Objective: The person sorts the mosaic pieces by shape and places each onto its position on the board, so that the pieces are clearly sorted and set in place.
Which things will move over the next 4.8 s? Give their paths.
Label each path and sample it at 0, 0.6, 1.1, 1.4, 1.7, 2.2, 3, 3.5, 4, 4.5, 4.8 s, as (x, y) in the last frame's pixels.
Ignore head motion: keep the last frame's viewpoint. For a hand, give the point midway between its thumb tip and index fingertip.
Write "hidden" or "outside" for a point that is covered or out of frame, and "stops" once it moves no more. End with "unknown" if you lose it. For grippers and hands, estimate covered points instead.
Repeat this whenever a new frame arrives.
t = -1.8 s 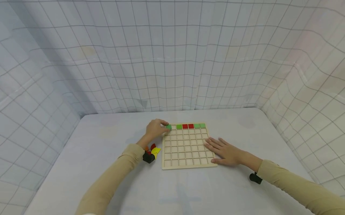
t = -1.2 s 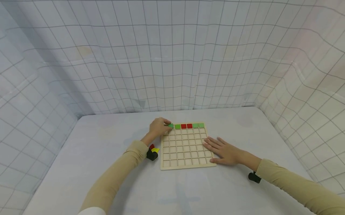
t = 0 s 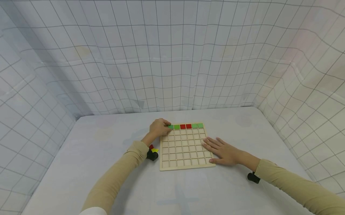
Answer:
left hand: (166, 127) (166, 127) (166, 127) (166, 127) (166, 128) (162, 128) (149, 132) (142, 137) (138, 144) (138, 148) (138, 148)

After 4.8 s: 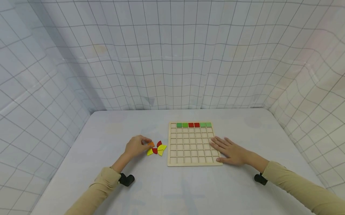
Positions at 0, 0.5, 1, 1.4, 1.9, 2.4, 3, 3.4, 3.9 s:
orange square tile: (151, 145) (151, 144) (151, 144) (151, 144) (152, 141) (155, 137) (162, 129) (166, 126) (171, 124)
left hand: (147, 144) (145, 144) (145, 144) (145, 144) (145, 142) (149, 137) (157, 130) (161, 127) (165, 125)

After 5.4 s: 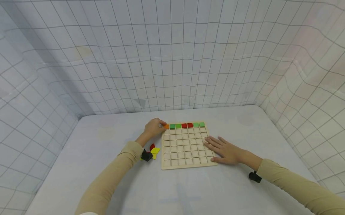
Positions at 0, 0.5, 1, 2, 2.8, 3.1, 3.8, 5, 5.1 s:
left hand: (161, 127) (161, 127) (159, 129) (151, 137) (149, 148) (150, 150) (151, 151) (149, 153) (149, 153)

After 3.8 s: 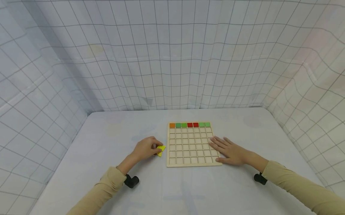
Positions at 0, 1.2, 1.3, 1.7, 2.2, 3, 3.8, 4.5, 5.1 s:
yellow quarter-circle tile: (161, 148) (159, 149) (160, 149) (160, 148) (167, 146) (182, 139) (195, 130) (205, 127) (209, 128)
left hand: (157, 148) (155, 151) (155, 151) (157, 150) (163, 147) (178, 139) (191, 131) (201, 128) (205, 128)

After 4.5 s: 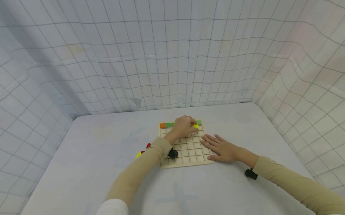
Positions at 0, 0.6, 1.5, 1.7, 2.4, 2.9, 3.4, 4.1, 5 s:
left hand: (192, 127) (196, 126) (196, 126) (196, 126) (196, 126) (195, 126) (189, 123) (172, 125) (152, 133)

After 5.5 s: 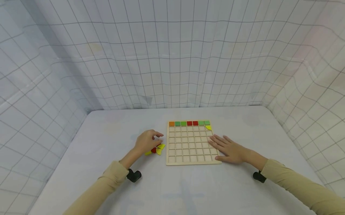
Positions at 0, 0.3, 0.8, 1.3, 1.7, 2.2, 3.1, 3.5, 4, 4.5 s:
red quarter-circle tile: (158, 143) (158, 143) (158, 143) (158, 142) (156, 142) (155, 142) (155, 142) (155, 141) (158, 140) (165, 137)
left hand: (157, 139) (154, 141) (154, 143) (153, 143) (152, 143) (151, 143) (151, 143) (151, 143) (154, 141) (161, 138)

